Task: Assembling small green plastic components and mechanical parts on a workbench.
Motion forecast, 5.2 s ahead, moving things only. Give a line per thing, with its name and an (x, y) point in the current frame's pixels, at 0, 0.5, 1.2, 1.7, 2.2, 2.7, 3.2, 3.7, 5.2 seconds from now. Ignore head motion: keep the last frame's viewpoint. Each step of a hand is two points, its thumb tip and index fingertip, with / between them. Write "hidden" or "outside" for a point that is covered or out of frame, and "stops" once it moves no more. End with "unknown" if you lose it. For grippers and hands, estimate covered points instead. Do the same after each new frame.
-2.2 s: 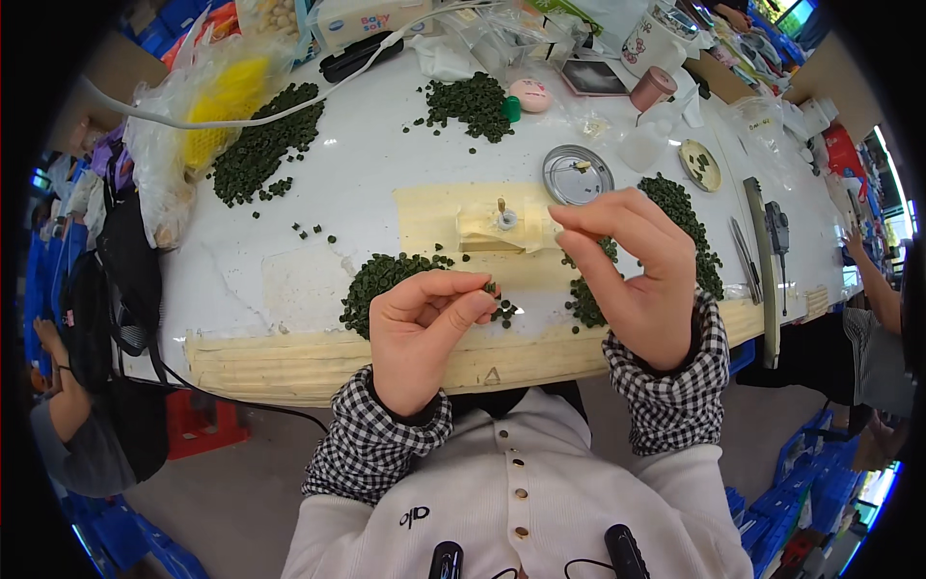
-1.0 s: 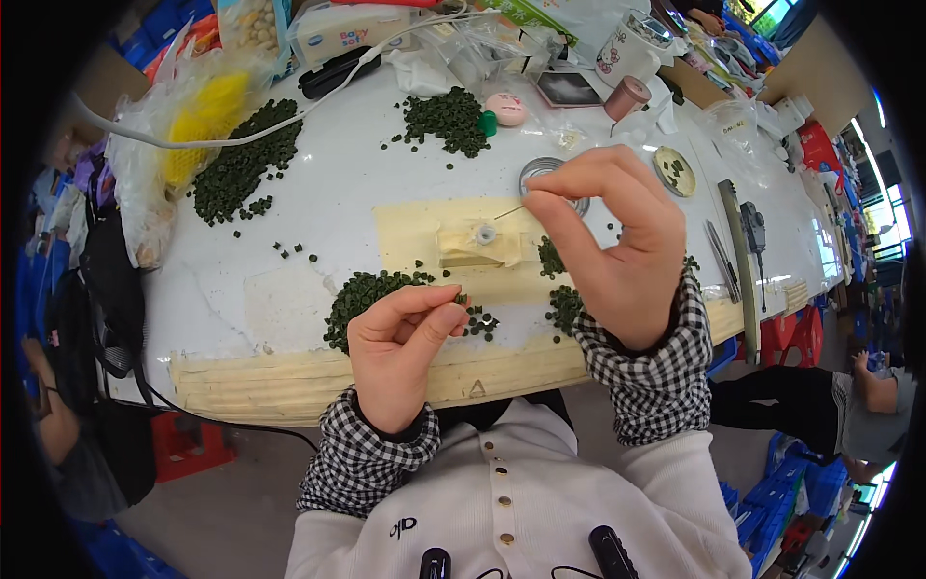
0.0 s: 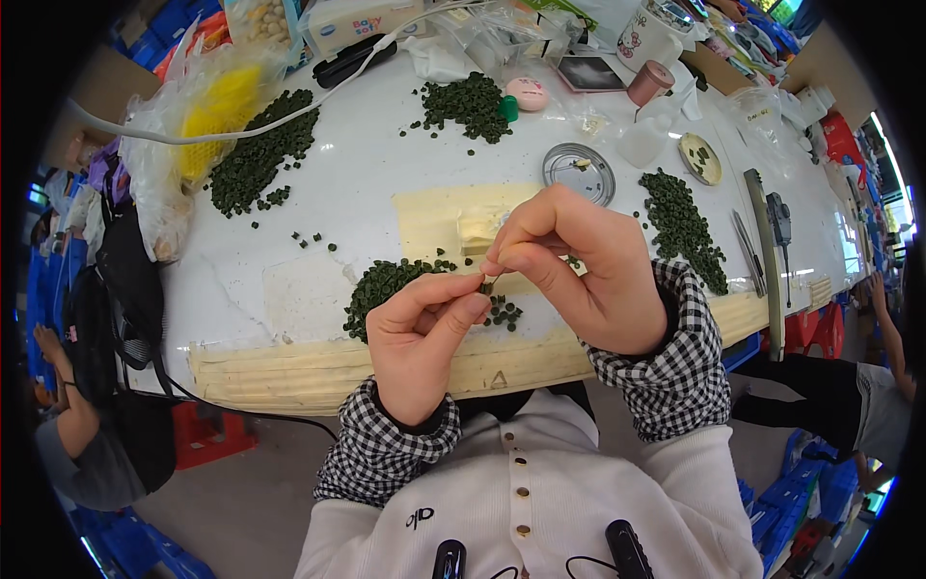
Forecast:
thin glue applicator needle: (498, 276) (519, 211) (502, 212) stops
left hand: (475, 303)/(475, 278) (473, 303)/(472, 279) (475, 311)/(468, 288) (481, 315)/(476, 296) (482, 314)/(477, 296) (479, 316)/(472, 295) (479, 316)/(474, 297) (482, 320)/(483, 299) (480, 313)/(480, 290)
right hand: (513, 252)/(513, 245) (529, 199)/(546, 195) (508, 299)/(503, 277) (508, 307)/(500, 286) (513, 309)/(501, 286) (509, 308)/(500, 286) (510, 307)/(502, 285) (515, 311)/(504, 292) (522, 296)/(515, 272)

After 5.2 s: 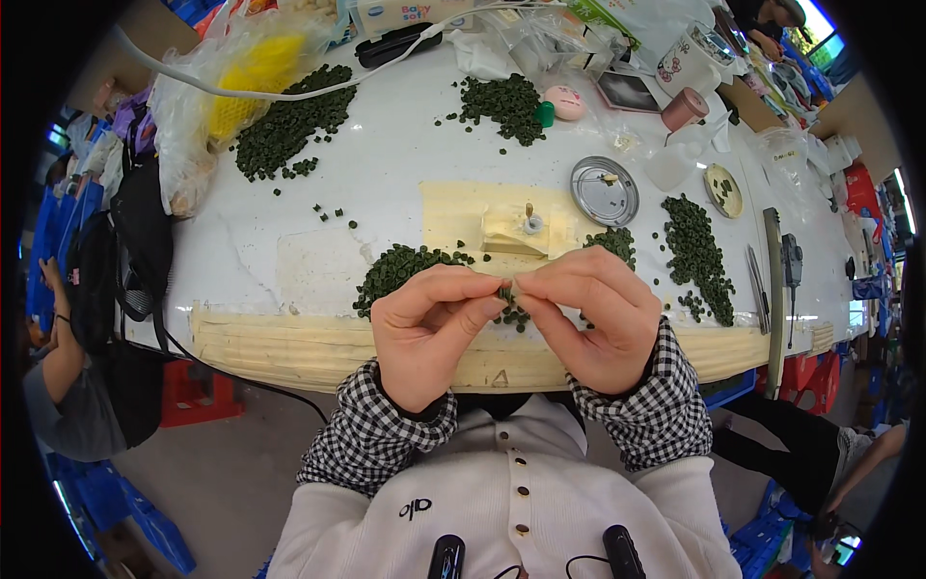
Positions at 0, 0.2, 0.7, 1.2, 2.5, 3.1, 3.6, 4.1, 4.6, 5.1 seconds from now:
small green plastic assembly: (506, 292) (505, 312) hidden hidden hidden hidden hidden hidden hidden hidden
small green plastic piece: (486, 258) (486, 258) (486, 258) hidden (466, 289) (512, 300) (523, 309) (522, 315) (511, 296) (509, 298)
small green plastic cap: hidden hidden hidden hidden (554, 316) (545, 301) (534, 308) (528, 317) (516, 297) (514, 299)
left hand: (492, 309)/(495, 286) (485, 321)/(494, 303) (449, 326)/(458, 311) (481, 273)/(481, 261) (457, 301)/(453, 282) (498, 314)/(507, 287) (508, 328)/(512, 302) (505, 326)/(509, 307) (497, 316)/(500, 293) (496, 315)/(500, 293)
right hand: (537, 297)/(534, 273) (607, 271)/(612, 252) (597, 300)/(605, 294) (590, 293)/(598, 288) (562, 328)/(547, 304) (551, 318)/(537, 288) (540, 320)/(533, 294) (537, 330)/(524, 296) stops

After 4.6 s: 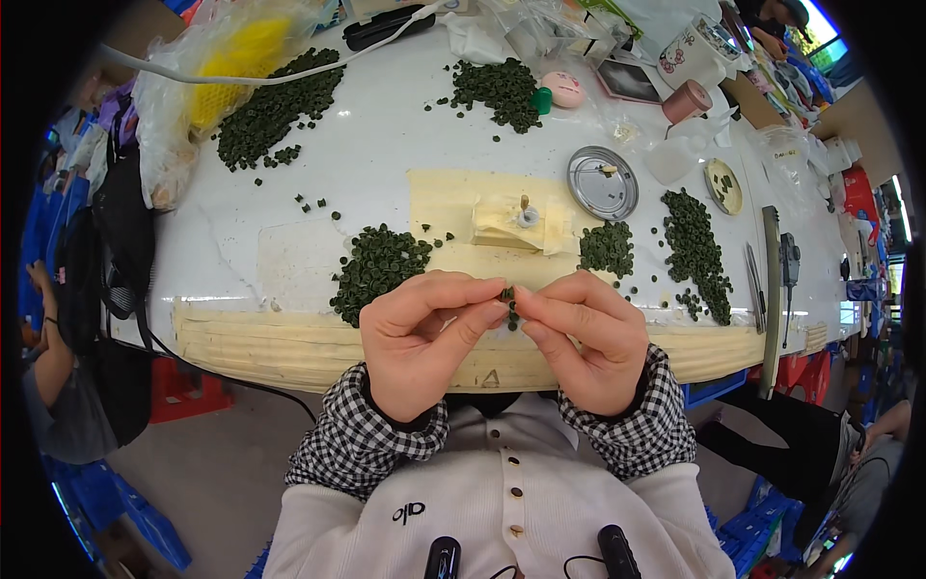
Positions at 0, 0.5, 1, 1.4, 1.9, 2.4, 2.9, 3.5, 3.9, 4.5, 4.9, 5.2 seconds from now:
thin glue applicator needle: (525, 204) (525, 204) (525, 204) (525, 204) (525, 204) (525, 204) (525, 204) (524, 200) (538, 278) (529, 283) (550, 207) (542, 209)
small green plastic piece: (505, 295) (503, 297) (502, 298) (514, 315) (514, 315) (513, 313) (511, 313) (502, 305) (501, 300) (500, 299) (499, 300) (492, 295)
small green plastic cap: (511, 295) (508, 297) (506, 298) (520, 315) (519, 315) (518, 314) (517, 313) (507, 305) (505, 300) (504, 299) (503, 300) (497, 295)
left hand: (490, 314)/(493, 290) (489, 313)/(493, 291) (489, 312)/(494, 291) (500, 332)/(503, 308) (500, 331)/(501, 311) (501, 329)/(501, 309) (497, 327)/(496, 304) (490, 319)/(492, 298) (488, 315)/(489, 293) (486, 314)/(490, 291) (484, 315)/(485, 294) (481, 305)/(477, 288)
right hand: (527, 327)/(515, 289) (525, 330)/(512, 293) (525, 330)/(512, 297) (531, 321)/(528, 304) (530, 323)/(527, 304) (532, 323)/(529, 305) (532, 322)/(530, 296) (537, 212)/(535, 187) (553, 265)/(558, 248) (529, 275)/(538, 262) (563, 201)/(573, 191) (541, 215)/(551, 198)

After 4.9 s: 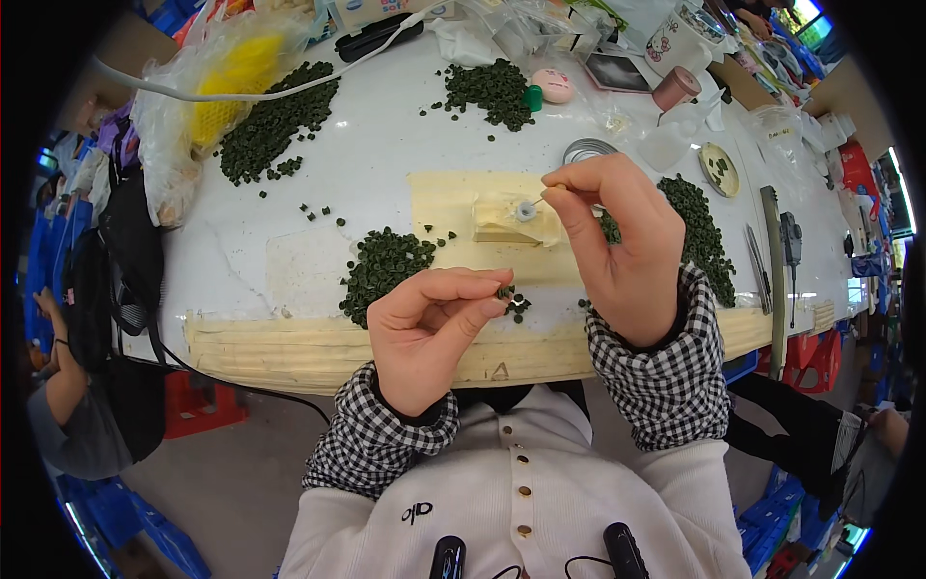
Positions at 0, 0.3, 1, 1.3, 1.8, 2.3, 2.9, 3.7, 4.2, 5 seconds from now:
thin glue applicator needle: (544, 198) (537, 201) (521, 206) stops
right hand: (557, 191)/(565, 182) (538, 207)/(545, 190) (524, 307)/(522, 286) (523, 307)/(518, 288) (524, 310)/(517, 293) (526, 309)/(517, 293) (528, 309)/(519, 294) (524, 306)/(518, 288) stops

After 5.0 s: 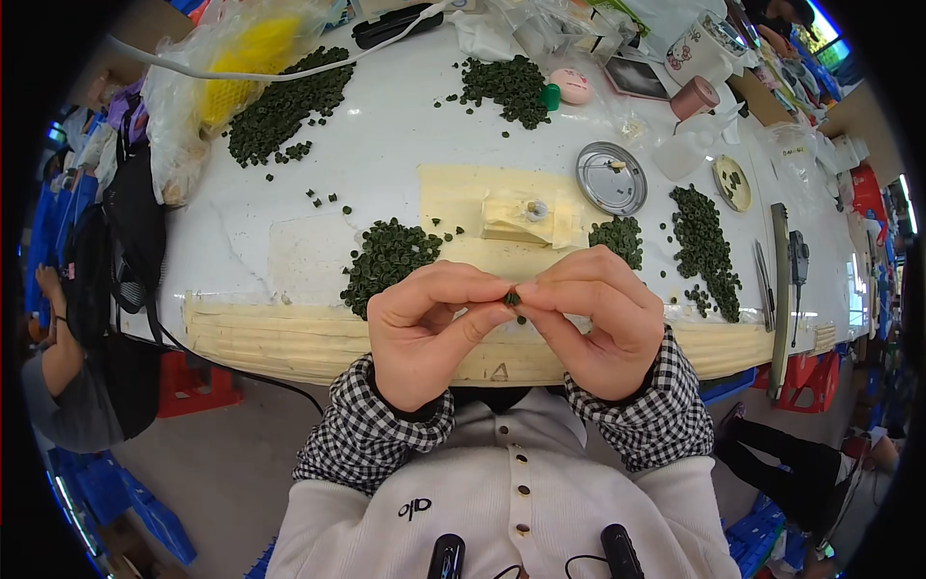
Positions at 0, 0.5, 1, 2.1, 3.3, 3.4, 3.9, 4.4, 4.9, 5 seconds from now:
small green plastic piece: (511, 298) (509, 295) (510, 287) (473, 302) (473, 302) (473, 302) hidden hidden hidden hidden
small green plastic cap: (515, 298) (513, 295) (514, 287) (474, 303) (474, 303) (474, 303) hidden hidden hidden hidden
small green plastic piece: hidden hidden hidden hidden (419, 325) (427, 327) (501, 316) (506, 322) stops
left hand: (499, 319)/(502, 290) (502, 320)/(496, 291) (503, 307)/(498, 281) (371, 337)/(365, 333) (412, 337)/(410, 317) (422, 337)/(422, 316) (489, 333)/(498, 305) (492, 341)/(496, 314) stops
right hand: (530, 307)/(529, 288) (531, 305)/(526, 287) (554, 292)/(547, 274) (652, 291)/(654, 276) (596, 314)/(605, 306) (598, 312)/(609, 305) (535, 331)/(531, 305) (528, 333)/(522, 309) stops

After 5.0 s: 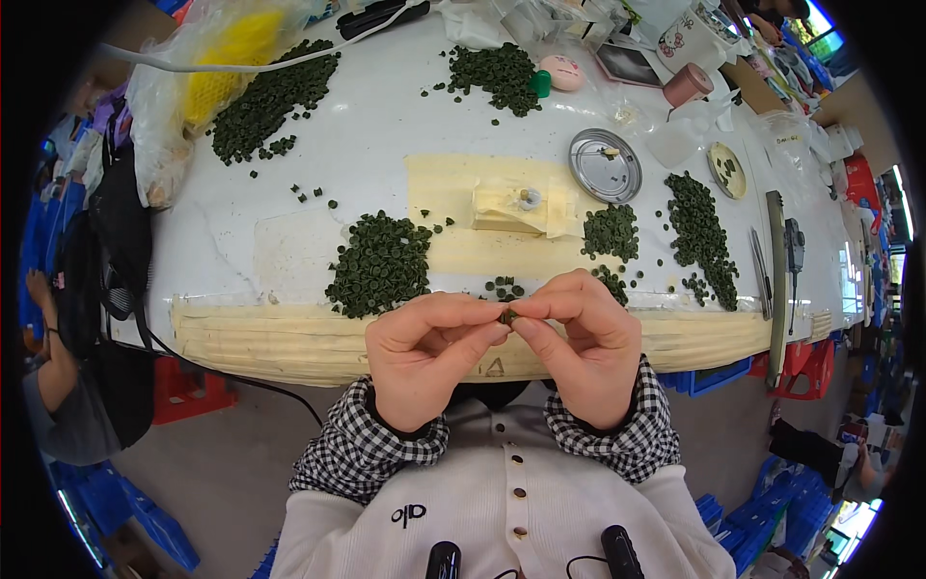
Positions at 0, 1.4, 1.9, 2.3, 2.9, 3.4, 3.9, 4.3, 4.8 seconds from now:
thin glue applicator needle: (527, 194) (527, 194) (527, 194) (527, 194) (522, 264) (511, 266) (544, 188) (529, 184) (529, 184)
small green plastic piece: (505, 317) (498, 311) (496, 304) (490, 283) (487, 286) (485, 287) (480, 286) (472, 282) (484, 290)
small green plastic cap: (512, 316) (502, 310) (502, 304) (496, 283) (493, 285) (491, 286) (485, 287) (479, 282) (489, 289)
left hand: (488, 330)/(489, 311) (486, 324)/(492, 302) (484, 321)/(488, 295) (477, 297)/(479, 275) (475, 304)/(476, 274) (474, 302)/(477, 275) (471, 304)/(474, 277) (466, 301)/(465, 273) (476, 306)/(480, 279)
right hand: (519, 328)/(517, 307) (515, 340)/(506, 310) (528, 330)/(524, 292) (548, 204)/(550, 181) (549, 251)/(545, 234) (522, 265)/(522, 247) (566, 186)/(573, 176) (563, 245)/(559, 212) (518, 326)/(498, 284)

